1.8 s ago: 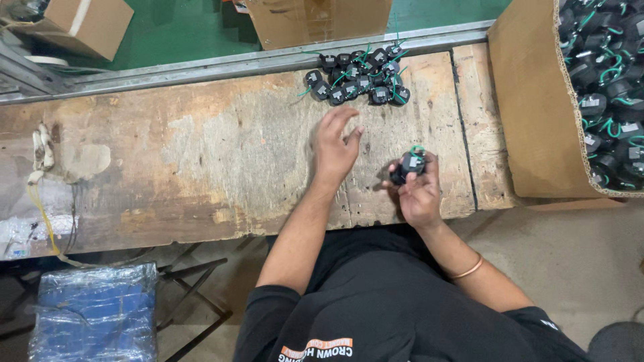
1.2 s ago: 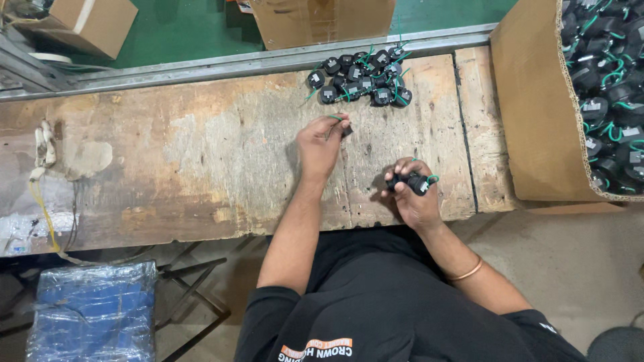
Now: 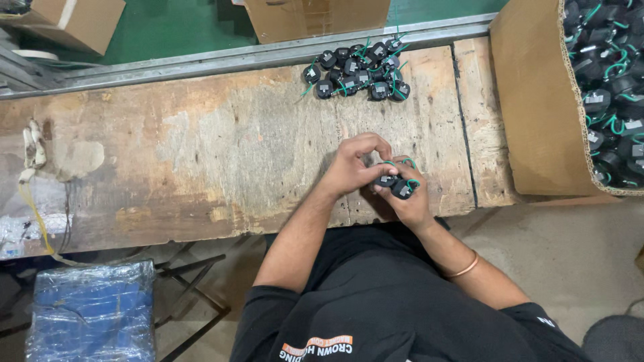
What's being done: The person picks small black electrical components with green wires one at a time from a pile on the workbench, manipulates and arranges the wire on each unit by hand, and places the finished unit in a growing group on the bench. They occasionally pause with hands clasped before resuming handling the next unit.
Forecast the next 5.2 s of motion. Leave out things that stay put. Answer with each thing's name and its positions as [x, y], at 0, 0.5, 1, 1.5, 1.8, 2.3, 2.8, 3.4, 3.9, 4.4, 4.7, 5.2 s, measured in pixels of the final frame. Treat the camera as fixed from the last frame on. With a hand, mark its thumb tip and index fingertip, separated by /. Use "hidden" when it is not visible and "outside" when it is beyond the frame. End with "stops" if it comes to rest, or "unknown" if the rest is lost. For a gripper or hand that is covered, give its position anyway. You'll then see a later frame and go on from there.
bunch of black components with green wires: [401, 188] [412, 175] [415, 164] [409, 159] [411, 164] [415, 164] [417, 156] [411, 150] [410, 153] [406, 157] [410, 156] [417, 156]
black component with green wire: [385, 179] [404, 169] hidden hidden hidden hidden hidden hidden hidden hidden hidden hidden
black component with green wire: [323, 88] [323, 88] [337, 102] [390, 166] [392, 174] [393, 171] [413, 156] [409, 150] [411, 152] hidden hidden hidden
black component with green wire: hidden hidden [337, 77] [337, 77] [337, 77] [337, 77] [337, 77] [337, 77] [316, 87] [388, 168] [394, 165] [397, 164]
left hand: [393, 171]/[384, 159] [354, 115]/[343, 97] [352, 97]/[346, 88] [398, 142]/[401, 142] [397, 148]/[400, 140] [402, 158]/[390, 148] [319, 93]/[287, 78] [327, 84]/[325, 60] [332, 83]/[319, 60] [386, 156]/[392, 155] [394, 151]/[400, 143] [399, 156]/[395, 149]
right hand: [375, 188]/[380, 173] [396, 180]/[399, 161] [428, 170]/[415, 152] [416, 168]/[408, 143] [407, 171]/[404, 145] [397, 170]/[410, 146] [430, 153]/[418, 135] [429, 148]/[416, 130] [429, 150]/[414, 132] [408, 159]/[404, 137] [406, 161]/[406, 139] [410, 164]/[417, 138]

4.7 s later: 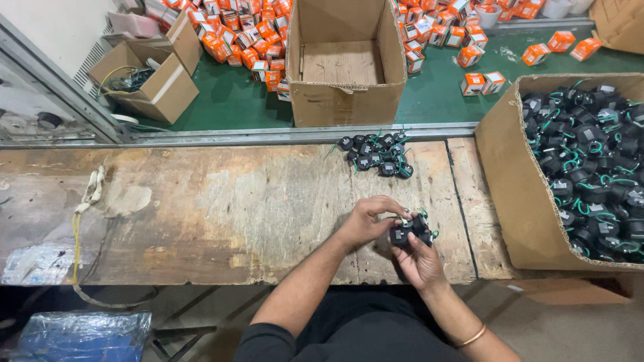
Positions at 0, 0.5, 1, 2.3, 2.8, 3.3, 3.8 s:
bunch of black components with green wires: [415, 231] [421, 231] [422, 229] [461, 304] outside outside [633, 112]
left hand: [399, 223]/[405, 216] [404, 228]/[400, 222] [405, 232]/[403, 224] [352, 186]/[347, 178] [356, 188]/[351, 181] [356, 191]/[351, 183] [359, 194]/[354, 185]
right hand: [411, 235]/[411, 215] [414, 238]/[421, 215] [419, 237]/[423, 215] [456, 325]/[435, 294] outside/[643, 133] [639, 118]/outside [606, 113]/[611, 99]

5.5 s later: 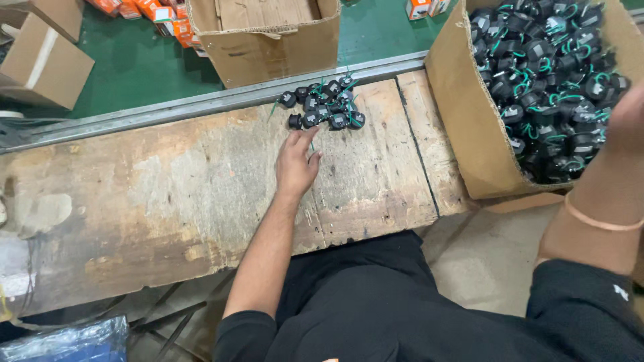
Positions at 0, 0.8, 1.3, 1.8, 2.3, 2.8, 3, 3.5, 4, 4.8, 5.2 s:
black component with green wire: [295, 121] [299, 120] [296, 127] [357, 189] [355, 189] [350, 199] [350, 200] [358, 188] [363, 190] [369, 183] [366, 182]
black component with green wire: [288, 100] [288, 100] [288, 100] [288, 100] [288, 100] [288, 100] [289, 100] [337, 183] [364, 180] [360, 182] [382, 173]
left hand: [317, 154]/[313, 130] [300, 141]/[311, 123] [299, 138]/[295, 122] [360, 177]/[365, 170] [364, 184]/[358, 178] [284, 117]/[260, 103] [284, 104]/[277, 96] [332, 155]/[339, 152] [350, 173]/[357, 169] [350, 178]/[354, 167] [338, 208]/[344, 201]
right hand: [586, 89]/[607, 71] [338, 215]/[332, 211] [352, 196]/[359, 164] [350, 196]/[351, 186] [348, 198]/[348, 179] [343, 206]/[343, 180] [347, 206]/[342, 186] [353, 199]/[360, 162] [359, 191]/[359, 169] [358, 190]/[367, 171] [372, 180]/[383, 159]

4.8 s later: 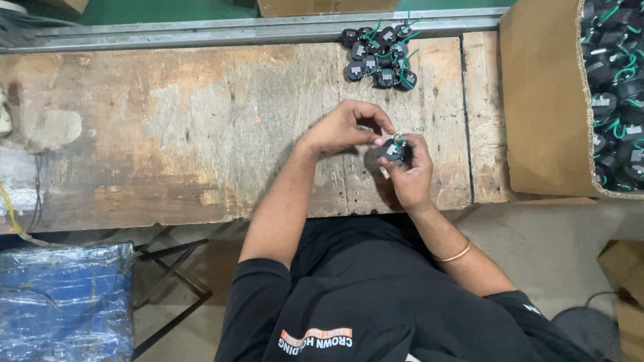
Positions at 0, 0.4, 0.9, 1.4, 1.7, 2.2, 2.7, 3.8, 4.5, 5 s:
black component with green wire: [392, 151] [416, 145] [412, 146] [412, 146] [410, 147] [409, 148] [408, 150] [431, 146] stops
left hand: [378, 144]/[386, 133] [359, 173]/[366, 167] [353, 173]/[358, 171] [332, 192]/[340, 187] [331, 200]/[339, 192] [331, 209]/[340, 200] [236, 264]/[228, 265] [337, 209]/[316, 170] [377, 190]/[364, 150] [215, 222]/[179, 210]
right hand: [383, 158]/[397, 140] [400, 150]/[417, 129] [397, 150]/[414, 127] [396, 150]/[413, 127] [394, 152]/[411, 128] [392, 154]/[408, 131] [392, 156]/[407, 135] [415, 148]/[434, 131] [412, 145]/[432, 127] [417, 148]/[434, 130]

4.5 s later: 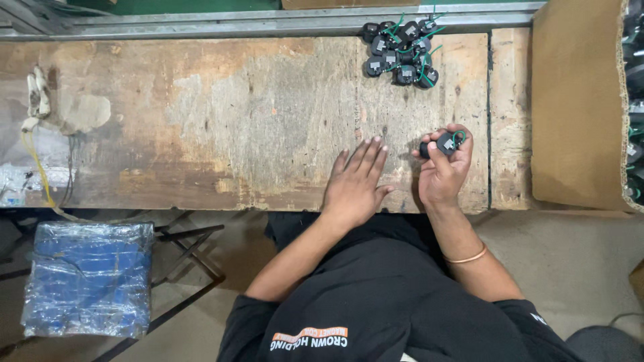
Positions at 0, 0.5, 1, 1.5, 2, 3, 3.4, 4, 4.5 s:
black component with green wire: [425, 150] [428, 153] [429, 150] [453, 149] [439, 149] [444, 150] [436, 149] [435, 148] [429, 148]
black component with green wire: [447, 144] [450, 147] [453, 145] [477, 148] [461, 148] [466, 149] [457, 147] [456, 147] [448, 147]
left hand: [390, 189]/[380, 147] [230, 210]/[197, 196] [289, 221]/[303, 211] [414, 180]/[416, 139] [165, 261]/[150, 275] [226, 164]/[201, 146] [184, 240]/[175, 243] [202, 163]/[175, 151] [187, 211]/[171, 203]
right hand: [430, 145]/[453, 127] [435, 148]/[455, 131] [437, 143]/[465, 125] [468, 140]/[494, 128] [451, 139]/[466, 133] [455, 141]/[467, 136] [445, 138]/[456, 136] [444, 140]/[454, 136] [434, 140]/[444, 135]

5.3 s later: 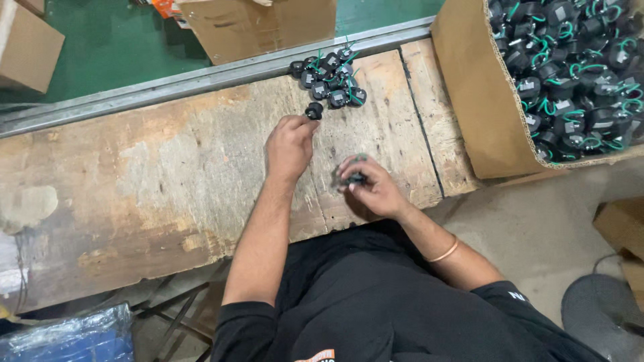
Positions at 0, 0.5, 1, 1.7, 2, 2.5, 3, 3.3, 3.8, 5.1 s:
black component with green wire: [346, 180] [507, 132] hidden hidden hidden hidden hidden hidden hidden hidden
black component with green wire: [358, 178] [506, 114] hidden hidden hidden hidden hidden hidden hidden hidden
black component with green wire: [314, 111] [327, 114] [323, 113] [336, 149] [357, 169] [363, 166] [364, 168] [362, 173] [367, 167] [364, 167]
left hand: [310, 130]/[317, 120] [304, 134]/[322, 112] [307, 129]/[307, 120] [328, 144]/[326, 139] [352, 153]/[357, 147] [355, 164]/[364, 154] [360, 167]/[357, 159] [361, 167]/[358, 158] [362, 170]/[364, 159] [319, 96]/[311, 65]
right hand: [353, 189]/[345, 181] [507, 147]/[492, 133] outside [347, 183]/[355, 143] [349, 179]/[346, 168] [350, 173]/[351, 160] [351, 175]/[349, 162] [350, 180]/[353, 170] [353, 173]/[353, 159] [351, 176]/[352, 161]

